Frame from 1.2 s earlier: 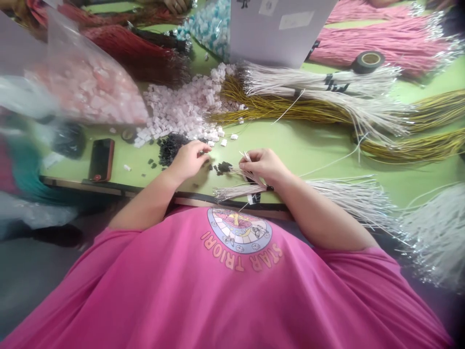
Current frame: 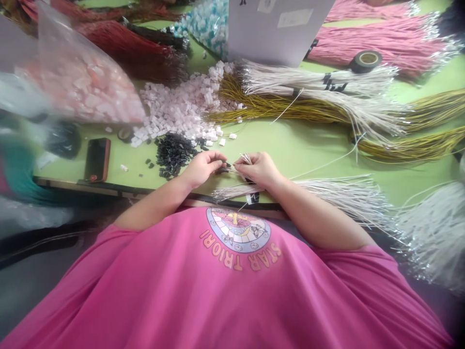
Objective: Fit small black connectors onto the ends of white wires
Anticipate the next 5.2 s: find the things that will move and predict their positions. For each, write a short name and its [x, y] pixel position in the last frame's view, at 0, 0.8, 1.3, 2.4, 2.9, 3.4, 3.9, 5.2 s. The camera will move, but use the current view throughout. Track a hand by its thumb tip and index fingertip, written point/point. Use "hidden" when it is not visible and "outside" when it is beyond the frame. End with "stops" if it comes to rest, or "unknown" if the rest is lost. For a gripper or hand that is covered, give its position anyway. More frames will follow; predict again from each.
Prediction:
left hand: [223, 163]/[226, 160] [223, 165]/[226, 162] [212, 169]/[214, 168] [229, 166]/[232, 163] [230, 169]/[234, 167] [230, 170]/[234, 170] [204, 149]/[207, 150] [229, 169]/[233, 167]
right hand: [237, 167]/[235, 169] [233, 167]/[235, 170] [241, 166]/[238, 165] [238, 167]/[242, 174] [237, 169]/[243, 175] [239, 168]/[244, 174] [237, 166]/[240, 171] [236, 170]/[240, 176]

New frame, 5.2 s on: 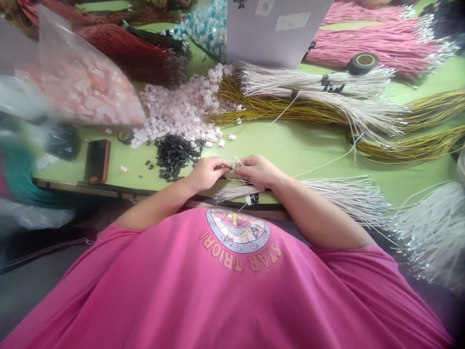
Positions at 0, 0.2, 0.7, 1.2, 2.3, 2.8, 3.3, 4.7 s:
bunch of white wires with black connectors: [241, 173] [240, 173] [232, 174] [229, 173] [234, 172] stops
left hand: [229, 170]/[232, 168] [229, 171]/[233, 169] [208, 164]/[211, 162] [194, 166]/[196, 165] [220, 168]/[224, 166] [221, 169]/[224, 167] [219, 173]/[223, 171] [215, 169]/[217, 166]
right hand: [235, 171]/[240, 177] [235, 171]/[242, 178] [225, 169]/[229, 175] [225, 169]/[226, 168] [229, 168]/[231, 174] [229, 168]/[233, 174] [228, 169]/[231, 173] [229, 169]/[229, 173]

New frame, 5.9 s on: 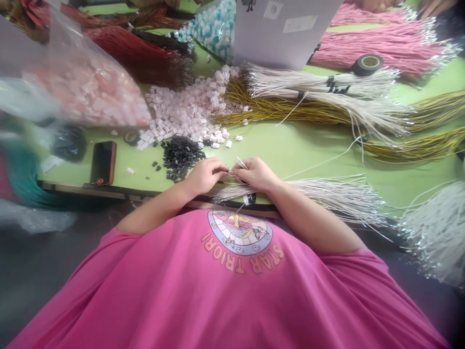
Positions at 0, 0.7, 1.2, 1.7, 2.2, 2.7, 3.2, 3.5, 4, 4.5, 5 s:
left hand: [226, 173]/[228, 172] [206, 144]/[208, 143] [225, 169]/[226, 166] [225, 164]/[227, 164] [228, 167]/[229, 167] [230, 171]/[230, 174] [163, 140]/[160, 140] [166, 144]/[166, 143] [224, 169]/[227, 168] [223, 169]/[226, 167] [227, 172]/[229, 172]

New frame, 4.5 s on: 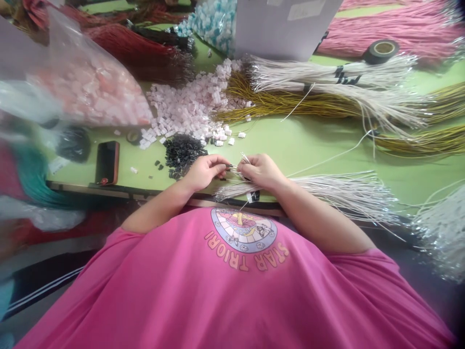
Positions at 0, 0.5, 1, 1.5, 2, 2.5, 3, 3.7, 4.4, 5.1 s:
small black connector: hidden hidden hidden hidden hidden hidden hidden [161, 165] [231, 166] [232, 168]
left hand: [226, 167]/[229, 165] [229, 171]/[232, 170] [182, 145]/[184, 141] [171, 146]/[170, 144] [228, 165]/[231, 164] [230, 165]/[232, 164] [233, 169]/[234, 169] [158, 162]/[160, 162] [227, 169]/[228, 165] [230, 173]/[233, 170]
right hand: [239, 168]/[242, 175] [236, 169]/[241, 177] [239, 168]/[238, 168] [239, 169]/[237, 165] [239, 168]/[240, 171] [240, 168]/[241, 171] [238, 169]/[242, 174] [238, 167]/[239, 171] [239, 170]/[244, 174] [236, 170]/[240, 173]

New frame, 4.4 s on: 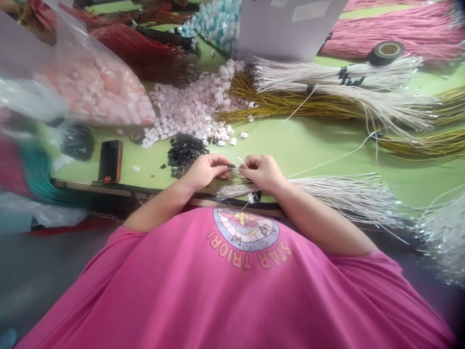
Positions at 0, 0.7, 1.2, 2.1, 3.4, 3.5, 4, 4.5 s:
left hand: [229, 169]/[230, 165] [232, 173]/[235, 170] [163, 167]/[164, 164] [231, 168]/[232, 165] [173, 142]/[173, 141] [172, 144]/[173, 141] [229, 169]/[230, 168] [235, 169]/[235, 170]

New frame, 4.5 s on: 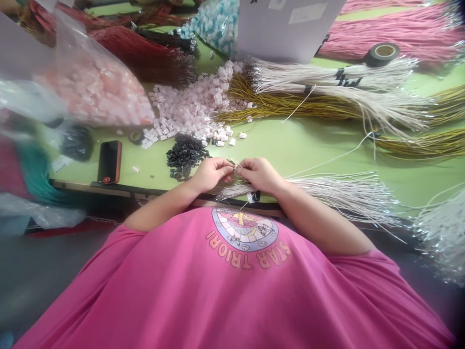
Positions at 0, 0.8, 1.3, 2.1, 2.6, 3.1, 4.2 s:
small black connector: hidden hidden [176, 141] [230, 168] [234, 169] [234, 171] hidden
left hand: [234, 169]/[234, 170] [175, 138]/[176, 133] [179, 146]/[178, 141] [231, 172]/[230, 167] [232, 174]/[234, 168] [232, 175]/[233, 171] [179, 145]/[183, 144]
right hand: [237, 169]/[240, 176] [239, 170]/[237, 170] [241, 171]/[240, 174] [244, 172]/[244, 174] [241, 172]/[240, 175] [240, 173]/[239, 175] [240, 168]/[238, 164]

